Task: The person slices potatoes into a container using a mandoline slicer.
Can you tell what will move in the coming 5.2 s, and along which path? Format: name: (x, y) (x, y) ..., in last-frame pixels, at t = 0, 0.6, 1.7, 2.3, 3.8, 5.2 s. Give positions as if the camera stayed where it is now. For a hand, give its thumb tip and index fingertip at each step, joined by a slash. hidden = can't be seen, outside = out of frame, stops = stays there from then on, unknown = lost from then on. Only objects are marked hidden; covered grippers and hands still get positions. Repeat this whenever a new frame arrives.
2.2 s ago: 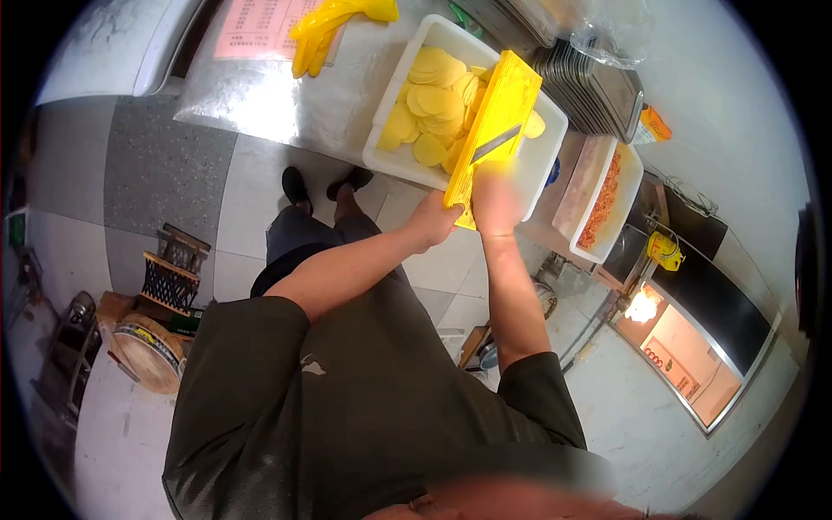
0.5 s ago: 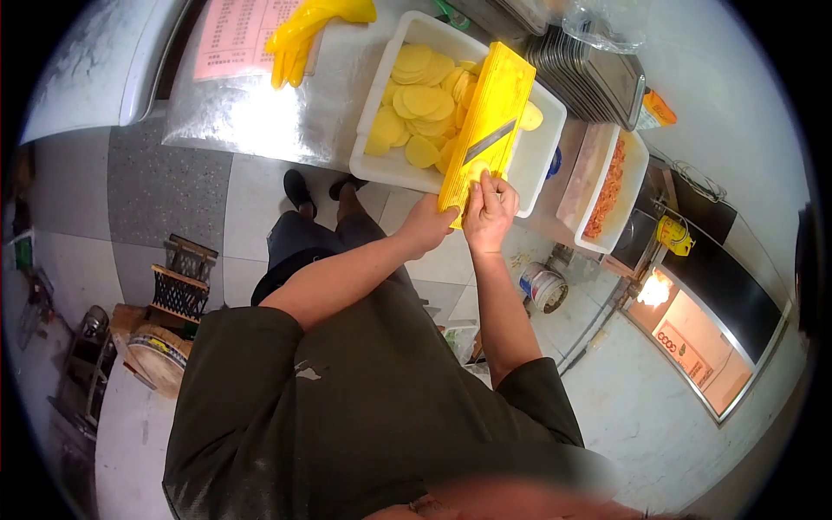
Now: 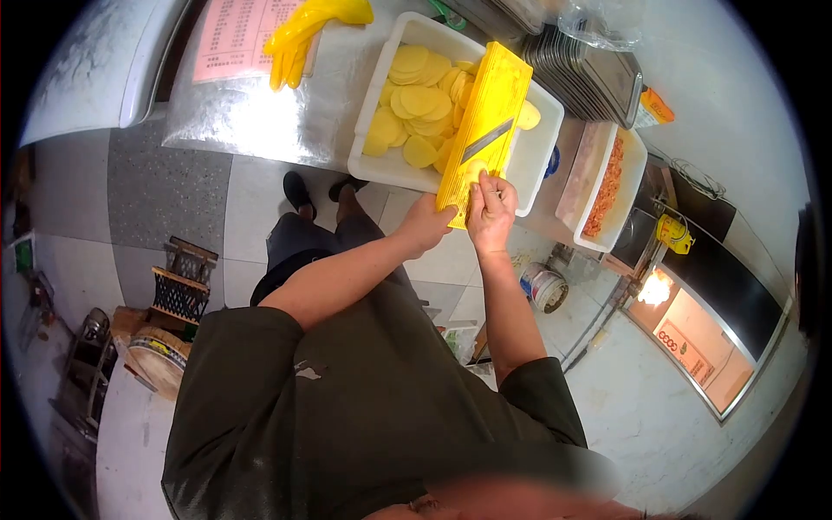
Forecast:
small peeled potato end piece: (487, 179) (491, 175) hidden hidden (515, 103) (482, 285)
left hand: (456, 208)/(450, 203) (455, 211)/(448, 206) (456, 209)/(448, 203) (455, 209)/(448, 205) (455, 205)/(449, 202) (407, 204)/(404, 208)
right hand: (478, 186)/(481, 185) (478, 185)/(482, 169) (477, 183)/(480, 172) (483, 162)/(489, 156) (507, 98)/(518, 92) (491, 285)/(484, 279)

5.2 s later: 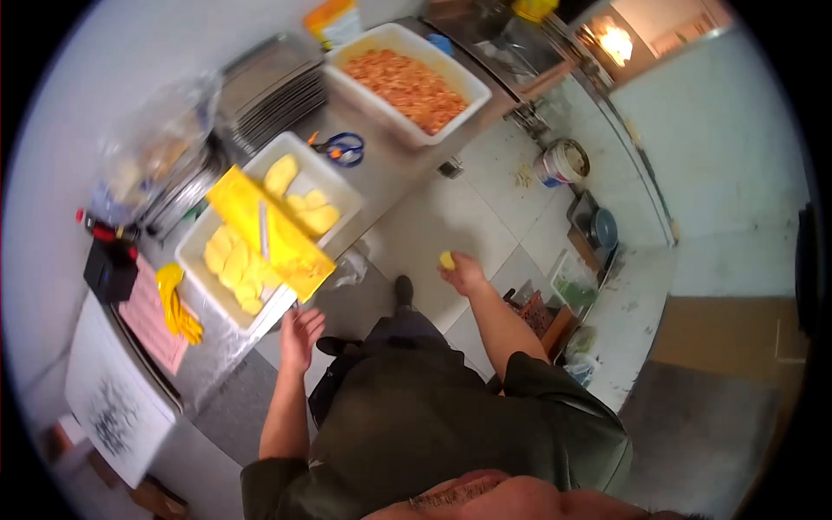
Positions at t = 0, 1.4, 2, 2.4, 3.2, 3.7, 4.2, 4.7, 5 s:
yellow mandoline slicer: (268, 231) (267, 228) (220, 259) (223, 284) (254, 239) (261, 224) (253, 240) (243, 249) (243, 249)
large peeled potato: (279, 174) (279, 174) (279, 174) (274, 183) (290, 164) (302, 175) (303, 204) (331, 191) (298, 221)
left hand: (287, 311)/(304, 309) (297, 274)/(303, 268) (260, 317)/(263, 308) (277, 335)/(277, 327) (299, 293)/(302, 286) (302, 273)/(302, 265) (301, 271)/(305, 262) (318, 299)/(319, 298) (268, 262)/(276, 240)
right hand: (453, 251)/(444, 254) (333, 186)/(331, 172) (267, 220)/(246, 202) (283, 183)/(272, 181) (292, 147)/(274, 150) (303, 163)/(287, 153) (293, 219)/(289, 187) (336, 169)/(306, 187) (281, 240)/(283, 197)

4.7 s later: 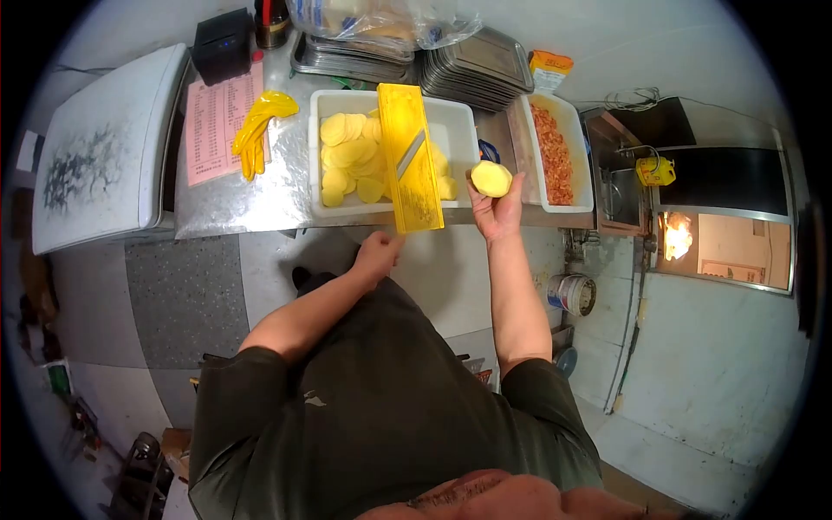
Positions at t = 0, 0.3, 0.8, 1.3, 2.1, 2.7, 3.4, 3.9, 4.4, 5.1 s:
large peeled potato: (490, 179) (473, 177) (465, 162) (481, 169) (437, 183) (428, 189) (428, 187) (431, 191) (421, 131) (426, 168)
left hand: (406, 240)/(398, 240) (445, 182)/(451, 174) (444, 166)/(443, 149) (423, 182)/(425, 179) (413, 211)/(416, 214) stops
right hand: (521, 173)/(488, 162) (472, 180)/(492, 156) (470, 179)/(491, 142) (494, 165)/(489, 153) (425, 186)/(452, 160) (413, 193)/(437, 164) (412, 189)/(431, 165) (416, 192)/(434, 172) (406, 131)/(423, 114) (409, 169)/(427, 152)

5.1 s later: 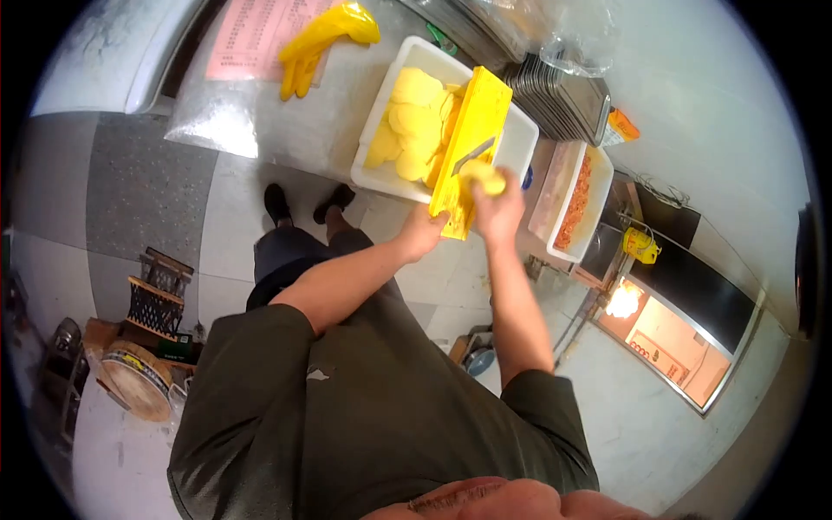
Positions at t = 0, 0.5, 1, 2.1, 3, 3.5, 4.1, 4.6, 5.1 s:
yellow mandoline slicer: (471, 151) (470, 153) (470, 152) (470, 151) (473, 151) (473, 152) (504, 168) stops
large peeled potato: (482, 178) (497, 130) (498, 115) (492, 140) (466, 207) (483, 160) (503, 208) stops
left hand: (449, 214)/(450, 209) (448, 214)/(451, 209) (447, 213)/(448, 212) (448, 214)/(447, 211) (449, 215)/(450, 210) (451, 215)/(451, 210) (482, 229)/(480, 228) (483, 226)/(484, 223) (484, 225)/(484, 222)
right hand: (476, 182)/(498, 172) (493, 127)/(512, 120) (501, 106)/(514, 105) (490, 139)/(505, 133) (470, 204)/(484, 196) (482, 159)/(495, 152) (506, 207)/(518, 203) stops

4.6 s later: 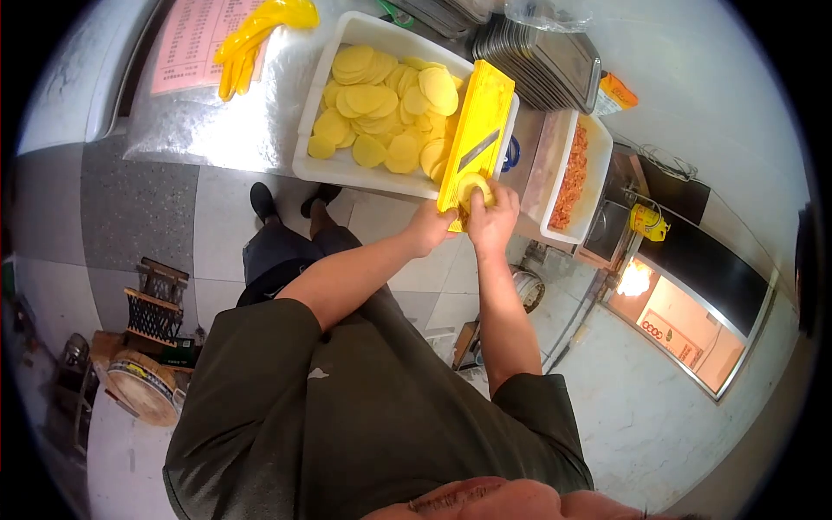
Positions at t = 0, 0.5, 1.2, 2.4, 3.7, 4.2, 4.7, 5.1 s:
large peeled potato: (473, 191) (473, 190) (495, 109) (491, 130) (492, 104) (488, 134) (473, 186) (473, 193)
left hand: (457, 211)/(461, 206) (458, 209)/(461, 205) (456, 213)/(456, 207) (455, 217)/(453, 212) (456, 214)/(452, 211) (455, 218)/(455, 213) (453, 209)/(458, 208) (446, 194)/(451, 208)
right hand: (478, 191)/(489, 182) (474, 192)/(486, 181) (497, 98)/(501, 99) (491, 118)/(496, 126) (499, 85)/(503, 95) (490, 122)/(497, 130) (483, 177)/(485, 173) (475, 190)/(482, 181)

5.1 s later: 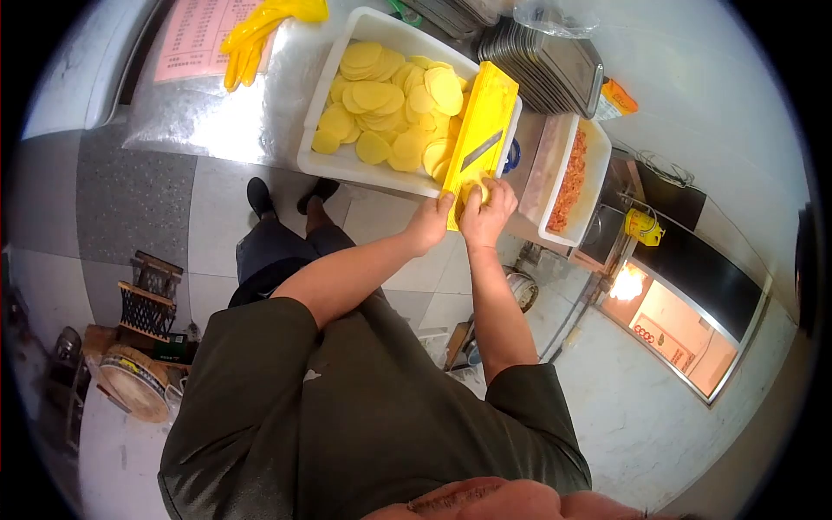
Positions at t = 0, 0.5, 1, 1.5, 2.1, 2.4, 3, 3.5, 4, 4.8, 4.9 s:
large peeled potato: (476, 192) (472, 194) (488, 150) (497, 104) (475, 195) (475, 195) (491, 138) (474, 201) (498, 106) (477, 182) (487, 144)
right hand: (478, 190)/(485, 181) (483, 190)/(482, 183) (498, 137)/(496, 140) (510, 87)/(510, 93) (488, 189)/(485, 188) (485, 189)/(485, 186) (502, 125)/(502, 130) (477, 194)/(478, 198) (509, 91)/(508, 103) (488, 169)/(487, 181) (498, 132)/(498, 144)

